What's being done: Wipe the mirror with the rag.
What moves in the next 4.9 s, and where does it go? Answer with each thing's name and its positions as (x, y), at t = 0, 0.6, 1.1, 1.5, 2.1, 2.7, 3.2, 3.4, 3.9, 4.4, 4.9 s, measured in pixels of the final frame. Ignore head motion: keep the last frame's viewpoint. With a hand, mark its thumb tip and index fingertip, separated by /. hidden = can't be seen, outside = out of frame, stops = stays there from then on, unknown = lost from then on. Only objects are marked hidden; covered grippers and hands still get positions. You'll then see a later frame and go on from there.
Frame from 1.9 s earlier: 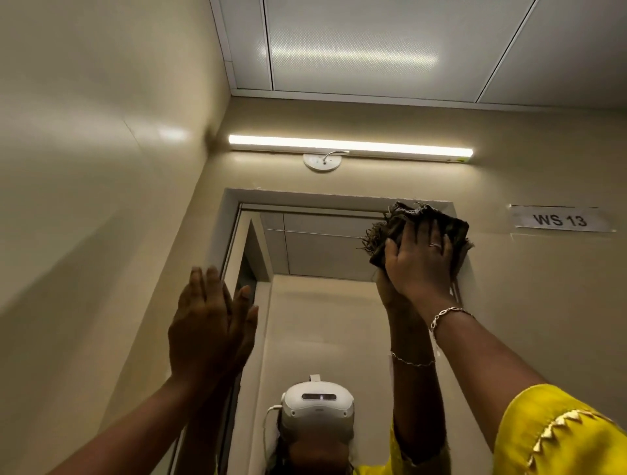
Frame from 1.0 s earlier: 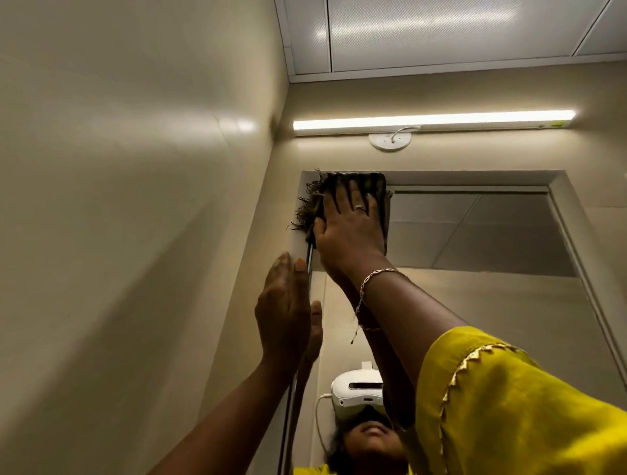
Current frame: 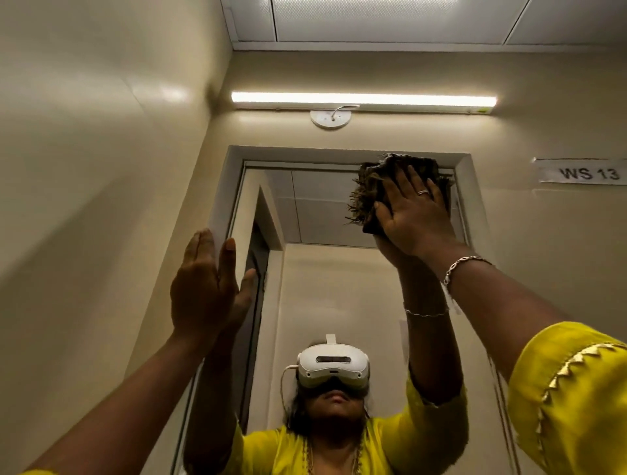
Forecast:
brown checked rag: (404, 195) (438, 213) (343, 207) (271, 207) (281, 238) (432, 232) (426, 251) (367, 252) (261, 245) (281, 263) (371, 269)
left hand: (235, 242)/(213, 240) (237, 238)/(219, 245) (220, 244)/(228, 256) (208, 241)/(220, 246) (221, 241)/(215, 233) (234, 243)/(219, 251) (210, 238)/(220, 277) (209, 247)/(216, 280) (192, 243)/(206, 285) (185, 247)/(215, 265) (198, 243)/(209, 267)
right hand: (375, 203)/(377, 167) (409, 213)/(427, 185) (315, 211)/(333, 177) (240, 213)/(254, 177) (247, 247)/(253, 210) (404, 242)/(404, 209) (395, 255)/(410, 222) (337, 259)/(355, 223) (226, 253)/(238, 212) (248, 278)/(257, 239) (340, 283)/(348, 243)

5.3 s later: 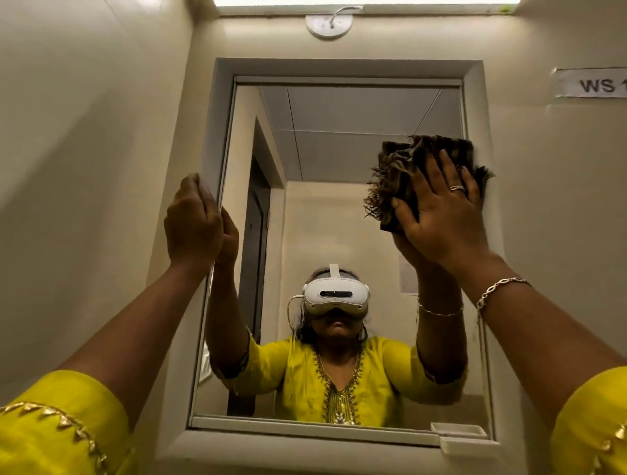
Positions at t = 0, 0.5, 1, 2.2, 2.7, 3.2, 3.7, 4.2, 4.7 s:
brown checked rag: (428, 184) (437, 204) (308, 202) (364, 227) (443, 228) (388, 247) (271, 244) (277, 259) (395, 268)
left hand: (198, 178)/(201, 179) (198, 207)/(207, 217) (190, 199)/(196, 207) (206, 208)/(209, 228) (205, 211)/(207, 227) (198, 207)/(205, 212) (184, 208)/(195, 212) (181, 208)/(193, 226) (183, 208)/(206, 217)
right hand: (394, 197)/(404, 159) (402, 212)/(425, 175) (275, 214)/(296, 171) (332, 243)/(338, 202) (410, 237)/(425, 203) (353, 255)/(375, 220) (238, 258)/(257, 218) (245, 279)/(254, 237) (361, 285)/(370, 241)

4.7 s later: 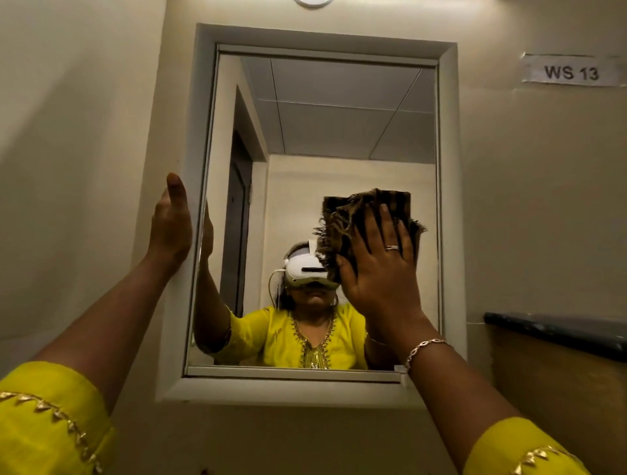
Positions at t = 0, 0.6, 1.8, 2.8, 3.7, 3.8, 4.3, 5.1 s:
brown checked rag: (369, 236) (415, 256) (259, 269) (403, 284) (228, 301) (227, 306) (251, 313) (408, 310)
left hand: (170, 178)/(191, 188) (173, 178)/(174, 172) (173, 176)/(184, 192) (187, 178)/(189, 179) (185, 204)/(198, 228) (184, 227)/(196, 250) (178, 247)/(191, 272) (180, 248)/(198, 289)
right hand: (339, 251)/(348, 212) (381, 262)/(405, 232) (234, 294)/(237, 251) (369, 291)/(385, 257) (198, 329)/(209, 283) (198, 340)/(204, 292) (242, 349)/(227, 311) (373, 316)/(393, 281)

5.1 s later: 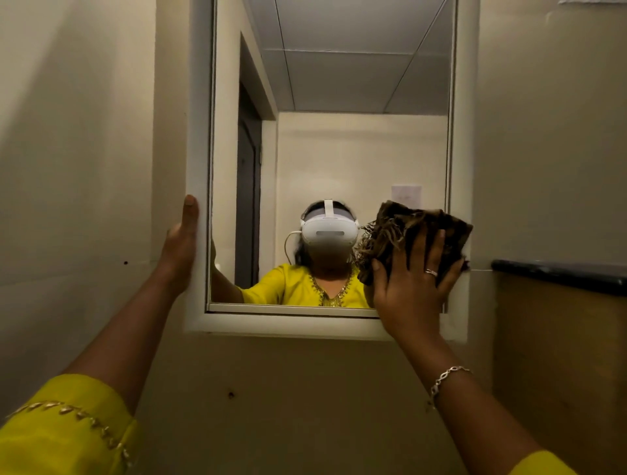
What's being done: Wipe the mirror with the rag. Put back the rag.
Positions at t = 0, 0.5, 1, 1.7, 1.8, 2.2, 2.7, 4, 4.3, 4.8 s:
brown checked rag: (412, 254) (314, 261) (245, 265) (349, 284) (374, 287) (420, 287) (457, 285) (400, 333) (388, 350) (505, 332)
left hand: (194, 196)/(213, 237) (194, 196)/(210, 234) (193, 196)/(209, 219) (194, 200)/(210, 235) (193, 200)/(211, 235) (196, 198)/(209, 238) (193, 200)/(214, 237) (281, 178)/(276, 177) (410, 322)/(408, 281) (527, 263)/(505, 258)
right hand: (378, 259)/(399, 227) (277, 279)/(297, 235) (236, 301)/(216, 279) (355, 306)/(323, 309) (382, 310)/(349, 309) (434, 311)/(399, 302) (480, 310)/(446, 305) (401, 289)/(382, 285) (397, 298)/(385, 296) (559, 323)/(495, 285)

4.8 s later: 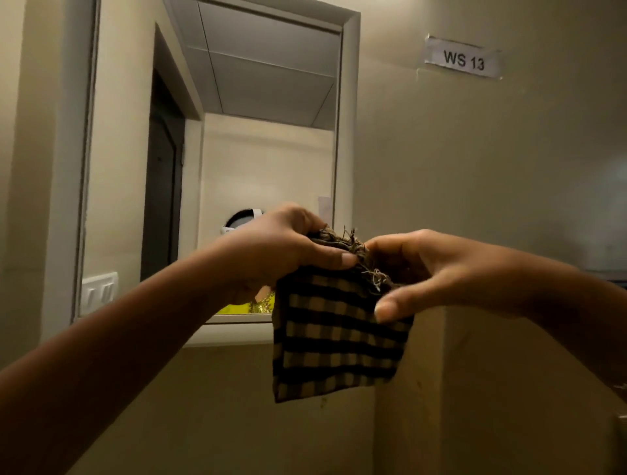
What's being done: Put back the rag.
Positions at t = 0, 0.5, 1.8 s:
brown checked rag: (339, 323) (491, 260) (481, 272)
left hand: (349, 266)/(349, 262) (481, 232)/(467, 233) (463, 262)/(452, 261)
right hand: (368, 313)/(340, 285) (529, 215)/(503, 215) (500, 268)/(481, 265)

